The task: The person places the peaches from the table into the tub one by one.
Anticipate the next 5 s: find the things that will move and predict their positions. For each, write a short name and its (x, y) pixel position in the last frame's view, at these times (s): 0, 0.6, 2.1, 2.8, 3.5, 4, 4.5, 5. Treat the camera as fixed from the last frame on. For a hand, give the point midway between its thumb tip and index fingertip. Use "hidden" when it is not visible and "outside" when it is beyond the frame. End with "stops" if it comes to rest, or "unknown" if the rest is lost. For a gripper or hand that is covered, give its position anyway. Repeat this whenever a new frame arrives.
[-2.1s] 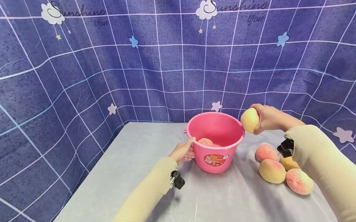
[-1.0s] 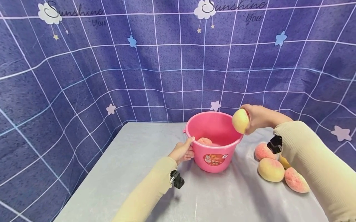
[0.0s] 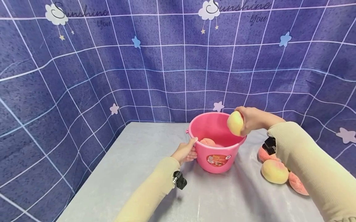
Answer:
pale yellow peach: (236, 123) (229, 126) (221, 131) (219, 131) (218, 132) (224, 147) hidden hidden
right hand: (235, 124) (228, 126) (222, 132) (220, 133) (219, 133) (217, 133) (223, 133) (236, 134)

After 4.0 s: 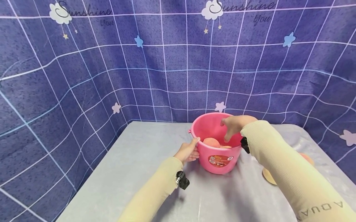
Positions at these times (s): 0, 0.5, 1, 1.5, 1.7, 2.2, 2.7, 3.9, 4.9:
oval yellow peach with pink blush: (269, 176) (269, 176) (269, 176) (269, 176) (269, 176) (269, 176) (269, 176) (277, 176) (274, 175)
right hand: (219, 133) (225, 133) (238, 135) unknown

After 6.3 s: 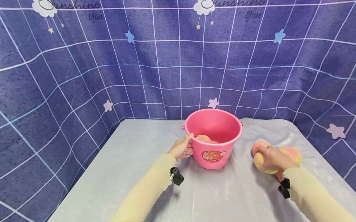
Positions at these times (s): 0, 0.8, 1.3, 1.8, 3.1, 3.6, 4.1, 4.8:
oval yellow peach with pink blush: (264, 162) (265, 161) (264, 159) (266, 156) (268, 148) (266, 144) (265, 142) (263, 137)
right hand: (256, 162) (256, 162) (255, 160) (257, 156) (259, 148) (258, 144) (256, 143) (253, 138)

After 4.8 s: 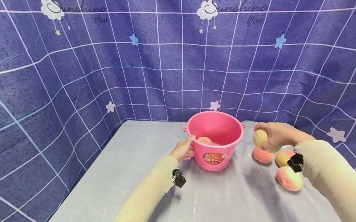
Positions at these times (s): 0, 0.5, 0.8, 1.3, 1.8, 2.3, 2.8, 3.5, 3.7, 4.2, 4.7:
oval yellow peach with pink blush: (264, 139) (260, 137) (257, 135) (255, 133) (251, 132) (243, 127) (235, 127) (229, 127) (227, 126) stops
right hand: (255, 140) (251, 138) (249, 134) (245, 132) (243, 132) (235, 127) (228, 127) (222, 127) (220, 126) stops

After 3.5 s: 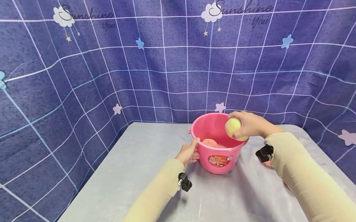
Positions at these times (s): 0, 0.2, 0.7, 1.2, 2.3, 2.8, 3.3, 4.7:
oval yellow peach with pink blush: (235, 128) (232, 128) (231, 128) (231, 128) (229, 129) (225, 128) (224, 127) (221, 126)
right hand: (227, 129) (226, 128) (224, 127) (224, 128) (222, 130) (217, 129) (215, 128) (213, 128)

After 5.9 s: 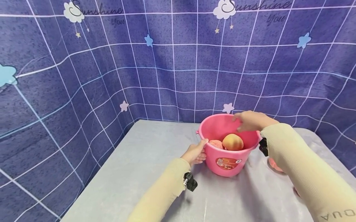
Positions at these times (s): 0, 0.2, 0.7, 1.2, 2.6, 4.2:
pink and cream peach: (296, 192) (296, 192) (296, 192) (296, 192) (304, 189) (304, 189)
right hand: (231, 127) (238, 126) (250, 132) (266, 144) (290, 181) (288, 186)

